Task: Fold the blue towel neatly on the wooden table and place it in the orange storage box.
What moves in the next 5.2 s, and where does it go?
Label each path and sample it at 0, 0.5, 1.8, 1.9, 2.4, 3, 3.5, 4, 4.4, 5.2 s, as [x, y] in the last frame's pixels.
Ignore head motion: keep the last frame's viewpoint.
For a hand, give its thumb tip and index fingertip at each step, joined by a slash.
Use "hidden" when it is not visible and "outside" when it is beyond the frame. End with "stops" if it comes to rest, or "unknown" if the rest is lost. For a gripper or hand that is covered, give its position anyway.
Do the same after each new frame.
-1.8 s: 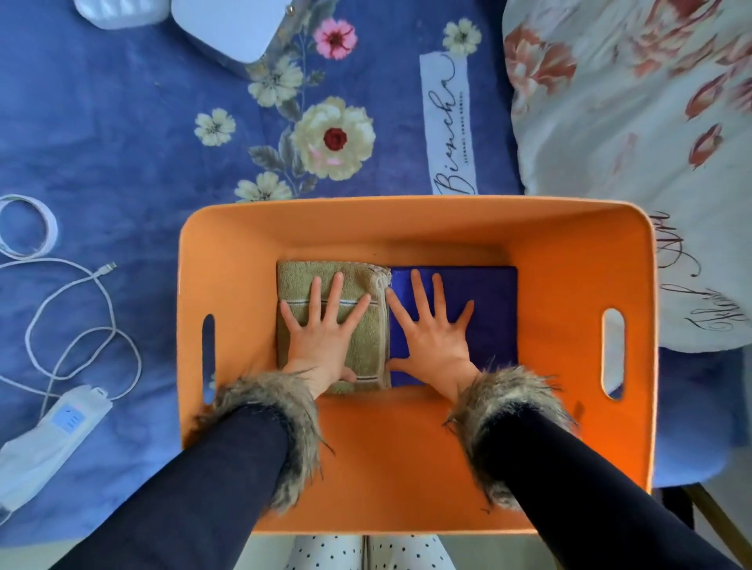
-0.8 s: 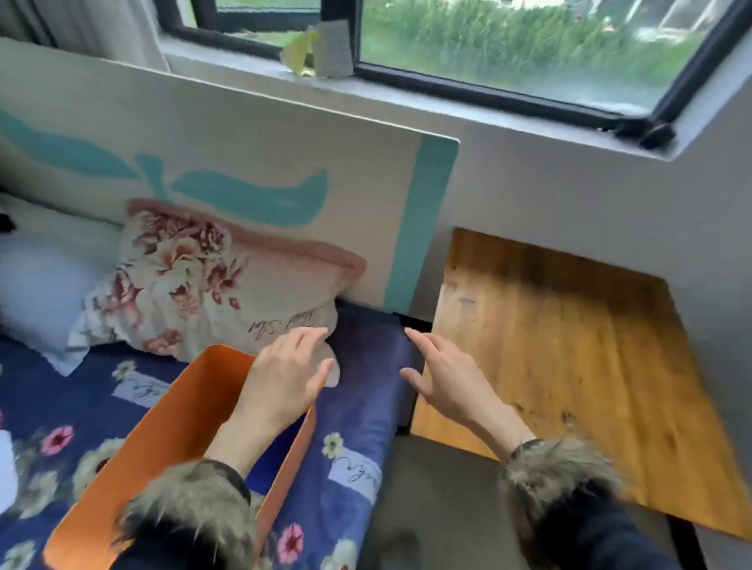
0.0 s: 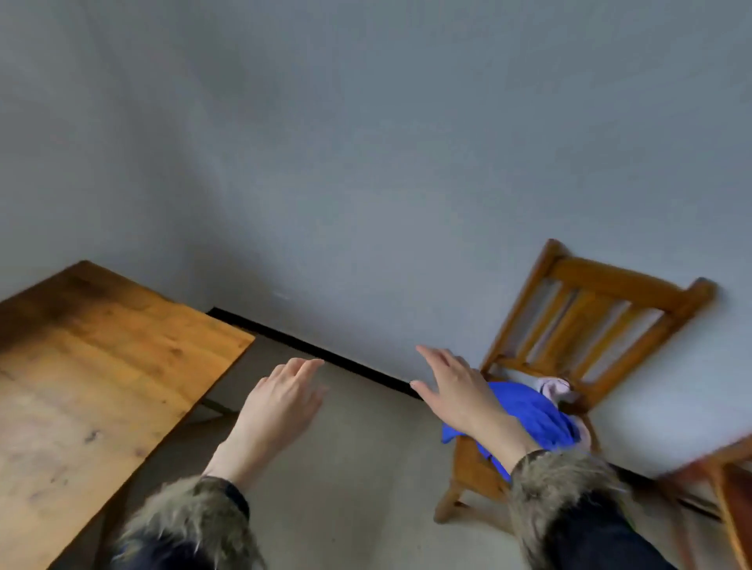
blue towel: [526, 411] [526, 411] [526, 411] [541, 418] [547, 402] [551, 333] [460, 311] [220, 391] [68, 420] [31, 384]
left hand: [329, 382]/[321, 356] [504, 360]/[504, 346] [524, 416]/[552, 404] [537, 417]/[560, 411] [545, 393]/[542, 389] [543, 283]/[551, 283] [420, 311]/[430, 307] [103, 432]/[109, 437] outside outside
right hand: [411, 376]/[416, 339] [575, 387]/[583, 365] [559, 422]/[560, 426] [557, 422]/[559, 424] [568, 398]/[577, 400] [579, 296]/[580, 310] [474, 242]/[485, 242] [231, 280]/[254, 274] [121, 301]/[151, 296] [67, 288]/[69, 292]

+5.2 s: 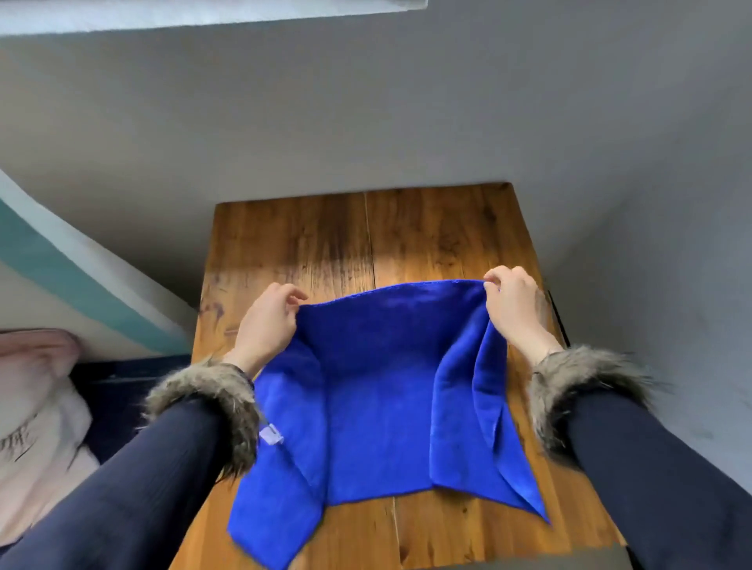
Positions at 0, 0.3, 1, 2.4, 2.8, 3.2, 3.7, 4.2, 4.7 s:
blue towel: [382, 394] [375, 383] [344, 379] [335, 378] [375, 377] [386, 373] [385, 376] [374, 374] [358, 380]
left hand: [292, 302]/[303, 299] [275, 369]/[269, 349] [210, 360]/[207, 358] [402, 408]/[405, 360] [467, 404]/[467, 348] [467, 413]/[468, 346] [466, 390]/[464, 352] [486, 406]/[479, 412] [476, 419]/[476, 422]
right hand: [493, 280]/[488, 278] [407, 332]/[414, 304] [346, 398]/[358, 338] [469, 383]/[478, 350] [540, 362]/[526, 327] [569, 380]/[563, 380] [559, 426]/[557, 420] [544, 368]/[533, 370] [541, 321]/[538, 322]

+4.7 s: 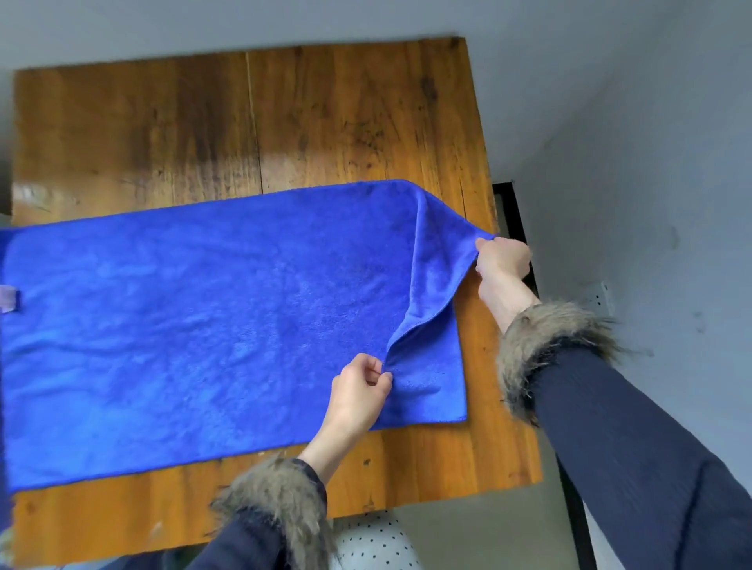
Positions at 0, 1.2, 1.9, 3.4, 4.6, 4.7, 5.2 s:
blue towel: [235, 329] [1, 404] [75, 377] outside outside outside outside
left hand: [385, 369]/[383, 374] outside [13, 449]/outside outside unknown
right hand: [480, 244]/[476, 246] outside [4, 232]/[11, 225] outside unknown

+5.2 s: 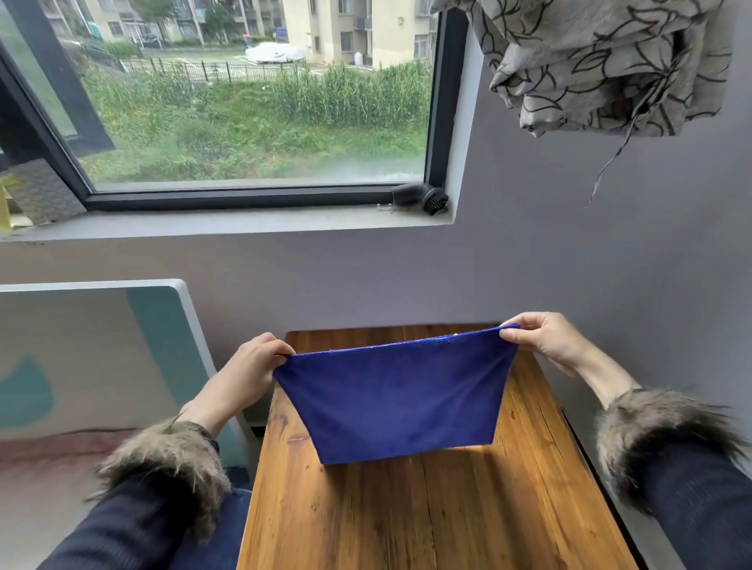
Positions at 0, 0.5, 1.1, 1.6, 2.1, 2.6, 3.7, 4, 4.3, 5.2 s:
blue towel: [402, 397] [400, 320] [411, 456] [415, 486] [413, 482] [413, 480] [413, 472] stops
left hand: [276, 356]/[289, 359] [293, 271]/[300, 272] [310, 500]/[316, 504] [326, 452]/[329, 455] [333, 431]/[335, 435] [337, 432]/[332, 427] [411, 483]/[409, 456] [378, 462]/[371, 435] [335, 463]/[325, 447] [335, 459]/[332, 458]
right hand: [502, 337]/[497, 335] [503, 268]/[499, 265] [519, 495]/[517, 492] [511, 462]/[506, 462] [488, 436]/[485, 438] [486, 436]/[488, 445] [423, 475]/[423, 450] [461, 469]/[463, 443] [433, 479]/[439, 453] [403, 487]/[410, 459]

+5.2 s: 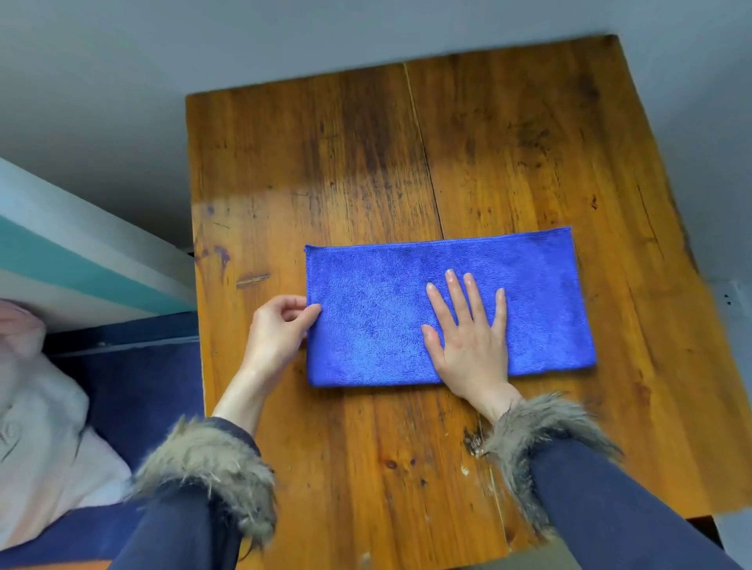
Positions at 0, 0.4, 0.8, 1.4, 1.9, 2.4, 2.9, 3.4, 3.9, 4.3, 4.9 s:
blue towel: [441, 309] [466, 312] [535, 303] [536, 300] [518, 301] [522, 300] [525, 299] [527, 299] [527, 299] [527, 299] [520, 302]
left hand: [317, 305]/[312, 304] [354, 302]/[362, 285] [540, 273]/[533, 250] [524, 282]/[524, 262] [509, 313]/[483, 271] [534, 323]/[514, 274] [525, 315]/[510, 271] [540, 325]/[514, 272] [503, 281]/[497, 243] [516, 297]/[501, 252] [465, 307]/[444, 280]
right hand: [427, 326]/[433, 286] [430, 333]/[438, 292] [592, 330]/[578, 317] [587, 301]/[573, 304] [547, 271]/[558, 276] [559, 265]/[562, 280] [572, 265]/[566, 280] [572, 306]/[578, 292] [535, 264]/[538, 232] [540, 277]/[545, 237] [583, 292]/[586, 283]

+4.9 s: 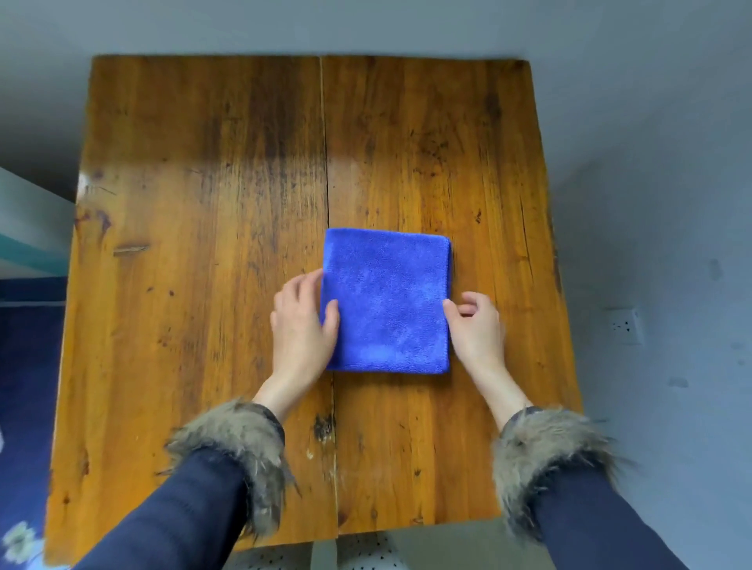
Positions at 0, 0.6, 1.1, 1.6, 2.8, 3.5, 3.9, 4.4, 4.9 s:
blue towel: [387, 301] [387, 303] [325, 390] outside outside outside stops
left hand: [331, 299]/[317, 271] [345, 310]/[331, 274] [272, 405]/[264, 356] outside outside outside outside outside outside
right hand: [447, 299]/[458, 292] [430, 292]/[428, 296] [373, 359]/[371, 347] outside outside outside outside outside outside

